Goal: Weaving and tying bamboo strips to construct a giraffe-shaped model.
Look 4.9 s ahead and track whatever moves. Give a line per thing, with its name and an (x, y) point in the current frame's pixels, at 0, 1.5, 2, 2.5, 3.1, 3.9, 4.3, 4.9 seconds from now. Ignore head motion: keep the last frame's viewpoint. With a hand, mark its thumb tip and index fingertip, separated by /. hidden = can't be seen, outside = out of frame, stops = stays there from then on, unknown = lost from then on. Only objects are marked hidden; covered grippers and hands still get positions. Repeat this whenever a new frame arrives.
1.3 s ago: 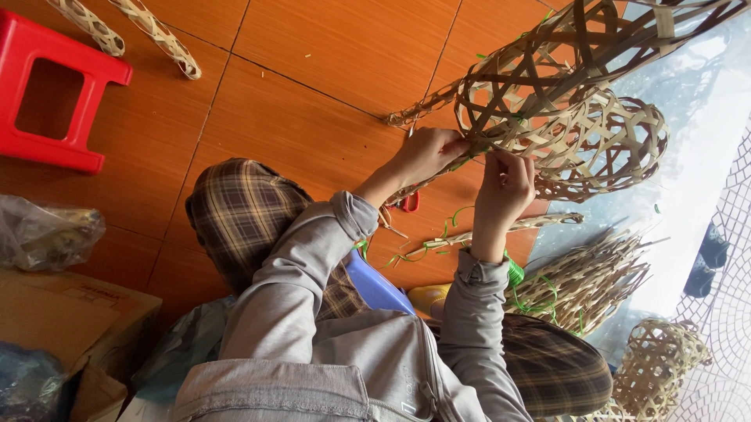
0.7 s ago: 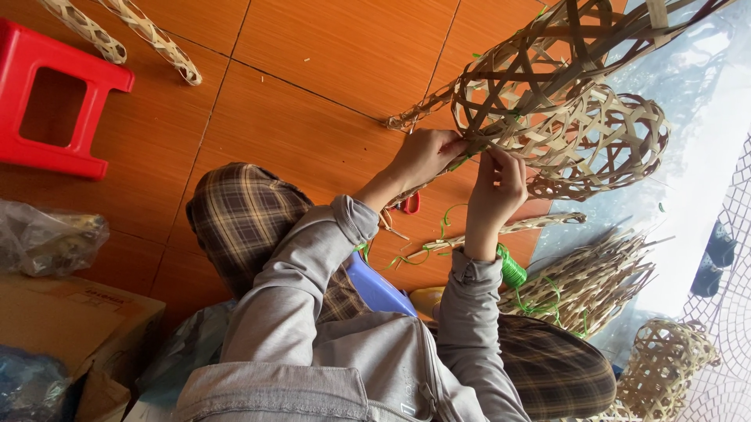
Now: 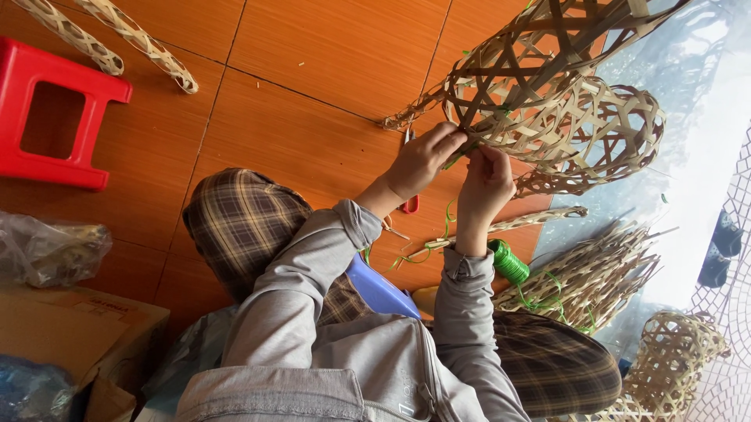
woven bamboo giraffe model: (540, 94) (548, 108) (551, 100) (547, 102) (544, 100) (545, 98) (546, 93) (541, 98)
piece of green plastic ribbon: (460, 154) (476, 155) (482, 166) (479, 172) (478, 170) (482, 164) (481, 164) (474, 170)
left hand: (455, 149)/(464, 136) (471, 151)/(466, 135) (485, 155)/(486, 136) (481, 151)/(485, 141) (478, 147)/(482, 142) (473, 145)/(475, 139) (476, 152)/(480, 138) (469, 160)/(475, 143)
right hand: (478, 151)/(478, 147) (483, 159)/(488, 167) (505, 160)/(505, 161) (500, 158)/(503, 159) (496, 155)/(501, 160) (499, 162)/(502, 156) (498, 153)/(499, 148) (493, 158)/(493, 149)

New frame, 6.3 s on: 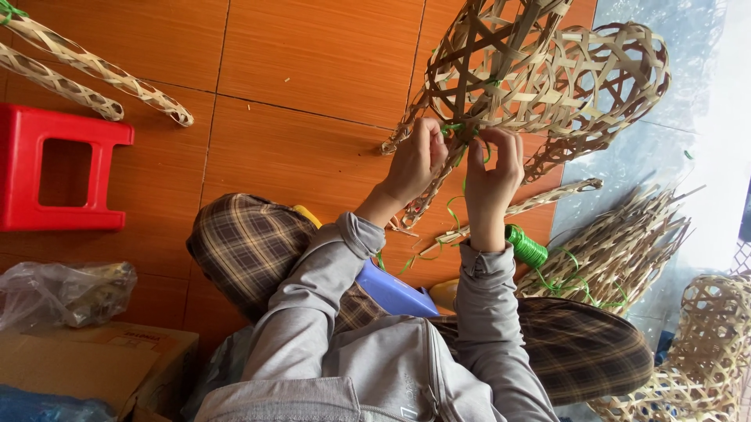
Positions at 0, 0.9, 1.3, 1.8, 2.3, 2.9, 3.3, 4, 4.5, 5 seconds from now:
piece of green plastic ribbon: (453, 129) (447, 160) (476, 118) (478, 99) (461, 106) (457, 127) (465, 133) (466, 134) (465, 138) (470, 141)
left hand: (443, 140)/(436, 134) (450, 130)/(453, 119) (454, 132)/(457, 124) (450, 133)/(455, 114) (449, 129)/(455, 128) (444, 125)/(462, 112) (449, 125)/(460, 124) (442, 127)/(438, 126) (426, 135)/(423, 144) (456, 153)/(452, 153)
right hand: (476, 141)/(483, 132) (458, 155)/(458, 150) (487, 126)/(492, 125) (484, 105)/(489, 112) (460, 115)/(465, 103) (457, 133)/(463, 118) (463, 137)/(466, 118) (475, 155)/(490, 139) (502, 146)/(486, 154) (490, 147)/(480, 151)

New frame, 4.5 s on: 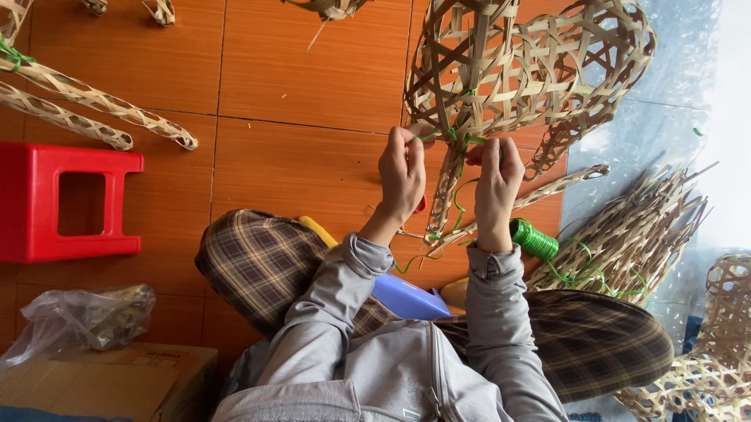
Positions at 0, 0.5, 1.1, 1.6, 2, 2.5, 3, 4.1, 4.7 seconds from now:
woven bamboo giraffe model: (501, 70) (501, 68) (486, 89) (471, 95) (466, 97) (457, 96) (469, 100) (460, 108) (452, 108)
piece of green plastic ribbon: (455, 137) (459, 140) (462, 152) (430, 154) (435, 160) (440, 169) (446, 157) (429, 168) (484, 169)
left hand: (417, 138)/(415, 146) (446, 153)/(442, 153) (461, 153)/(459, 146) (456, 131)/(446, 132) (451, 147)/(442, 141) (437, 135)/(435, 134) (445, 165)/(430, 168) (447, 153)/(434, 152) (441, 158)/(441, 148)
right hand: (493, 141)/(478, 151) (479, 143)/(471, 148) (459, 187)/(457, 176) (472, 132)/(469, 124) (461, 159)/(462, 150) (460, 146)/(455, 134) (475, 146)/(481, 140) (452, 173)/(457, 176) (460, 158)/(460, 135)

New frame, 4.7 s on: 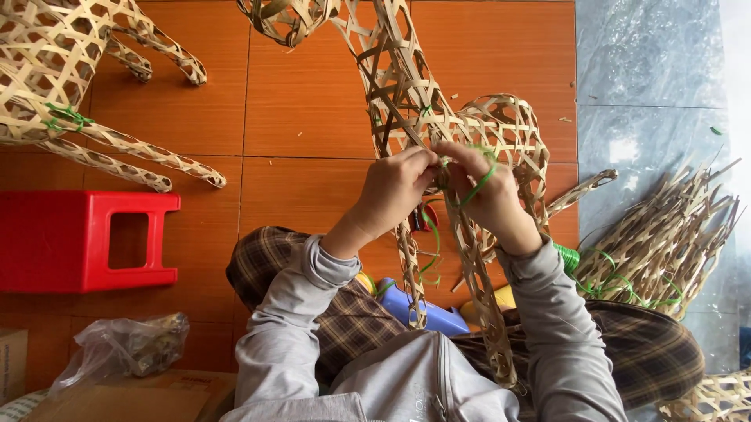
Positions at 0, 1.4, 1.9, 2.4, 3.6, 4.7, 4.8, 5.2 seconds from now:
woven bamboo giraffe model: (439, 123) (438, 118) (436, 114) (435, 121) (450, 89) (434, 76) (432, 76) (434, 82)
piece of green plastic ribbon: (475, 176) (458, 166) (459, 153) (427, 150) (387, 182) (413, 191) stops
red-handled scissors: (421, 216) (421, 216) (421, 216) (421, 216) (424, 205) (408, 203) (404, 192) (394, 170)
left hand: (436, 169)/(434, 161) (420, 166)/(419, 162) (422, 169)/(416, 174) (418, 150)/(424, 162) (382, 145)/(385, 152) (373, 137)/(373, 143) (372, 138)/(373, 145) (374, 147)/(376, 152)
right hand: (451, 167)/(447, 146) (439, 165)/(431, 164) (445, 134)/(465, 114) (440, 263)/(433, 243) (416, 230)/(426, 212) (408, 223)/(403, 214) (404, 212)/(398, 203) (390, 187)/(389, 186)

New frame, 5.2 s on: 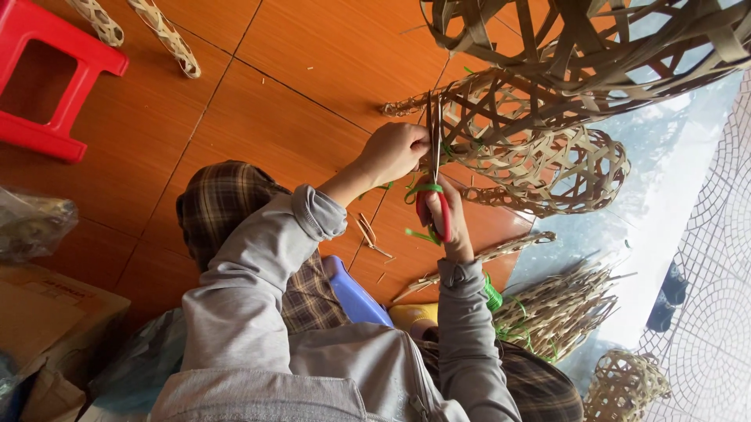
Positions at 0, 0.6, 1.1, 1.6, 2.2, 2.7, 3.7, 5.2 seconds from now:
woven bamboo giraffe model: (520, 117) (548, 142) (513, 138) (522, 148) (518, 137) (506, 139) (553, 155) (539, 149)
piece of green plastic ribbon: (418, 191) (405, 234) stops
red-handled scissors: (435, 178) (410, 257) (414, 252) stops
left hand: (426, 146)/(423, 151) (454, 175)/(447, 132) (437, 167)/(437, 147) (438, 177)/(434, 164) (436, 168)/(437, 144) (418, 175)/(416, 140) (493, 148)/(484, 128) (512, 174)/(504, 172)
right hand: (429, 195)/(416, 189) (404, 264)/(403, 249) (490, 216)/(505, 211) (501, 224)/(502, 223) (499, 220)/(510, 211) (488, 234)/(501, 220) (490, 227)/(512, 214) (405, 255)/(409, 235)

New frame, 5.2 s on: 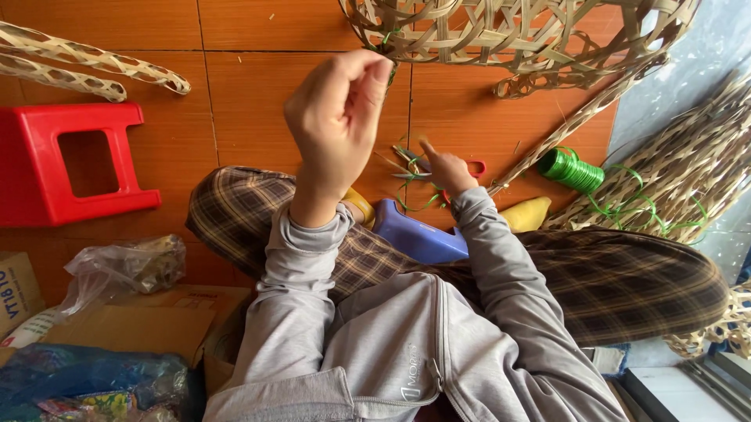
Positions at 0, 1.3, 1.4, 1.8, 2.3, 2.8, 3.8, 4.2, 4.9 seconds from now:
woven bamboo giraffe model: (481, 26) (481, 26) (481, 26) (481, 26) (481, 26) (481, 26) outside outside (408, 23)
piece of green plastic ribbon: (410, 170) (501, 113) (484, 129) (446, 86) (527, 160) (426, 122) (467, 134) (449, 213) (427, 57)
left hand: (380, 56)/(372, 57) (447, 153)/(441, 148) (434, 163)/(432, 158) (387, 84)/(384, 80) (395, 128)/(391, 90) (419, 122)/(423, 112) (380, 36)/(382, 1) (367, 57)/(363, 51) (414, 73)/(401, 65)
right hand: (421, 172)/(419, 149) (541, 129)/(517, 117) (561, 126)/(532, 129) (516, 137)/(516, 102) (597, 127)/(591, 122) (418, 142)/(418, 97) (415, 9)/(418, 18) (409, 38)/(410, 19) (412, 104)/(395, 47)

